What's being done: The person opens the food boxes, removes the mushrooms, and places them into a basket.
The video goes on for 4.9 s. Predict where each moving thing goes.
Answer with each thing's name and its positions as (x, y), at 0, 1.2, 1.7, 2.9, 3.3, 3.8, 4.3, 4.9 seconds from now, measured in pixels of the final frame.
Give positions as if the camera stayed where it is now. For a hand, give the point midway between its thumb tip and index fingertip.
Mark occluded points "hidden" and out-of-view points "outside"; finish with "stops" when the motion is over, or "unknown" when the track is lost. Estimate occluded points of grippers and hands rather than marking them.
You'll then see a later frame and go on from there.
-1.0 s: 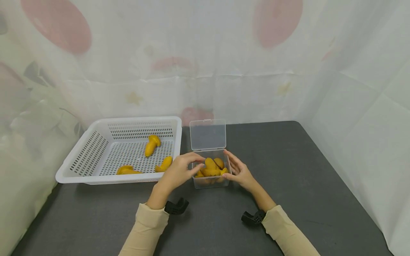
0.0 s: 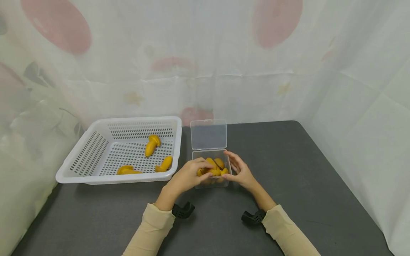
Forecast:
yellow mushroom: (211, 164) (210, 162) (208, 159) (179, 146) (171, 145) (165, 146) (158, 157) (158, 157)
left hand: (209, 173) (206, 170) (202, 165) (171, 151) (165, 150) (157, 150) (156, 149) (165, 150)

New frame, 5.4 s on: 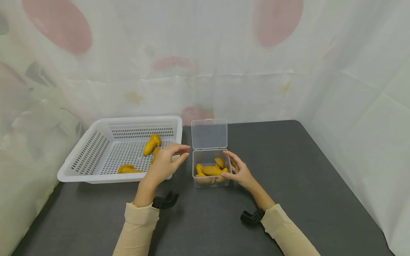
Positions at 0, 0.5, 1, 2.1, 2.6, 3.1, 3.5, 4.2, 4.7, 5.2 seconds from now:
yellow mushroom: (213, 171) (213, 171) (213, 171) (217, 172) (218, 170) (215, 165) (212, 160) (192, 147) (173, 141) (160, 141)
left hand: (184, 153) (201, 160) (210, 164) (211, 170) (211, 168) (207, 163) (203, 159) (182, 149) (162, 143) (151, 144)

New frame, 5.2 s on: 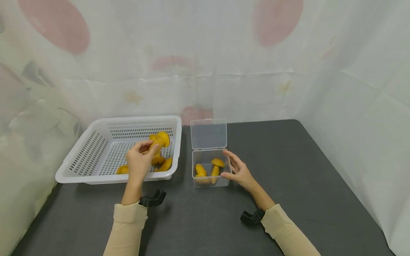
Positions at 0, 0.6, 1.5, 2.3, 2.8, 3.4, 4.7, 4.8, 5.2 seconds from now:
yellow mushroom: (160, 142) (168, 150) stops
left hand: (150, 144) (151, 143) (170, 146) (204, 158) (210, 158) (212, 162) (213, 158) (213, 156) (210, 155)

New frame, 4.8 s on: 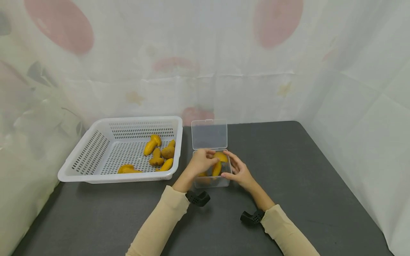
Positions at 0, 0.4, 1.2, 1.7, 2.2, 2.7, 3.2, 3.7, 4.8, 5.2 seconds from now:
yellow mushroom: (218, 163) (216, 162) (203, 154) (190, 151) (173, 146) (164, 150) (161, 159) stops
left hand: (213, 156) (210, 155) (195, 147) (179, 144) (162, 140) (152, 142) (152, 145) (156, 145) (195, 155) (208, 153)

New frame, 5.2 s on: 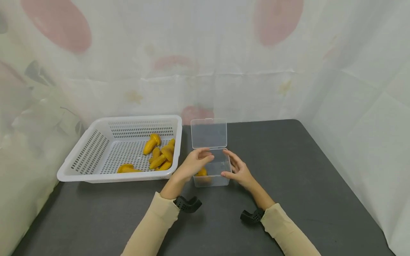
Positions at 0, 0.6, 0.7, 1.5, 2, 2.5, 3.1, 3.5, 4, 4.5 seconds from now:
yellow mushroom: (202, 173) (211, 168) (211, 168) (215, 170) (214, 167) (212, 163) (211, 159) (204, 156) (197, 154) (184, 152)
left hand: (208, 153) (213, 157) (211, 157) (214, 168) (213, 162) (212, 156) (209, 151) (200, 147) (189, 145) (174, 143)

